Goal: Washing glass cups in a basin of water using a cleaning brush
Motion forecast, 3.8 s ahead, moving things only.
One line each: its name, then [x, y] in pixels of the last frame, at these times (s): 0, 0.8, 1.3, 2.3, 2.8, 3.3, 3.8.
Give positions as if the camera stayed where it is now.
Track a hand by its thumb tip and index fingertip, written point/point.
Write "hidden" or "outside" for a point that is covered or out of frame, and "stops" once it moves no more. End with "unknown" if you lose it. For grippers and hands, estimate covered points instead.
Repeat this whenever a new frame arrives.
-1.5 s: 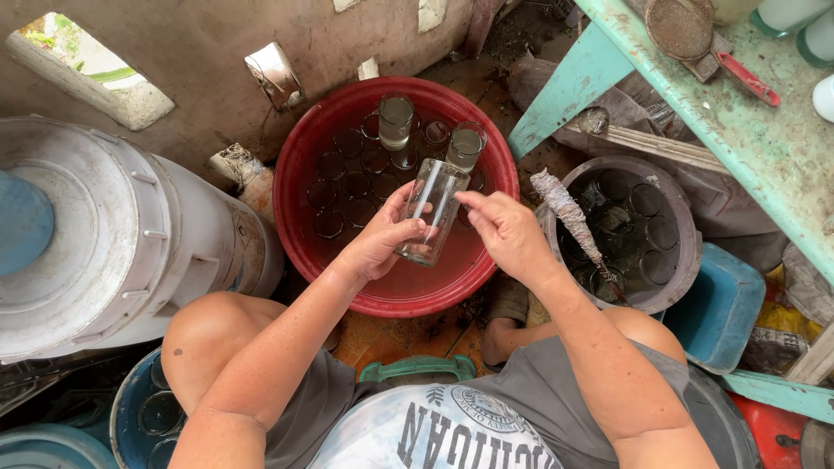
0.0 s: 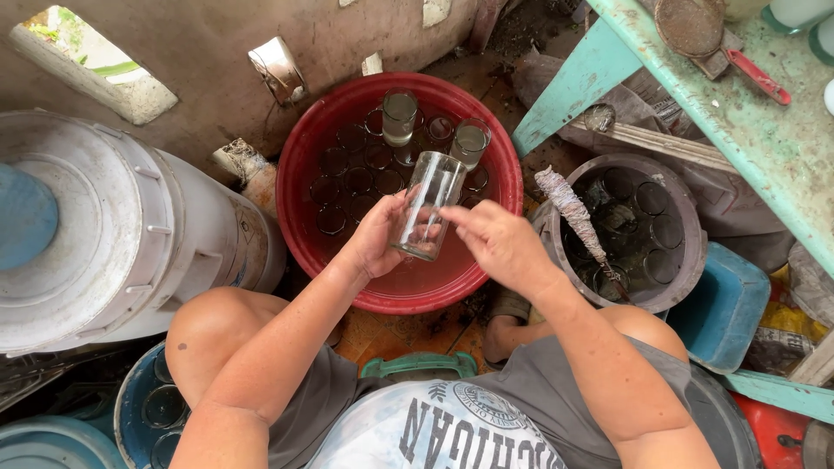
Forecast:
left hand: [409, 199]/[426, 188] [418, 216]/[428, 189] [426, 219]/[426, 187] [434, 225]/[422, 185] [435, 228]/[422, 188] [437, 230]/[422, 188] [441, 233]/[423, 189]
right hand: [465, 226]/[447, 211] [489, 203]/[475, 188] [484, 212]/[469, 196] [476, 213]/[461, 198] [474, 213]/[459, 197] [474, 213]/[458, 198] [468, 220]/[456, 205]

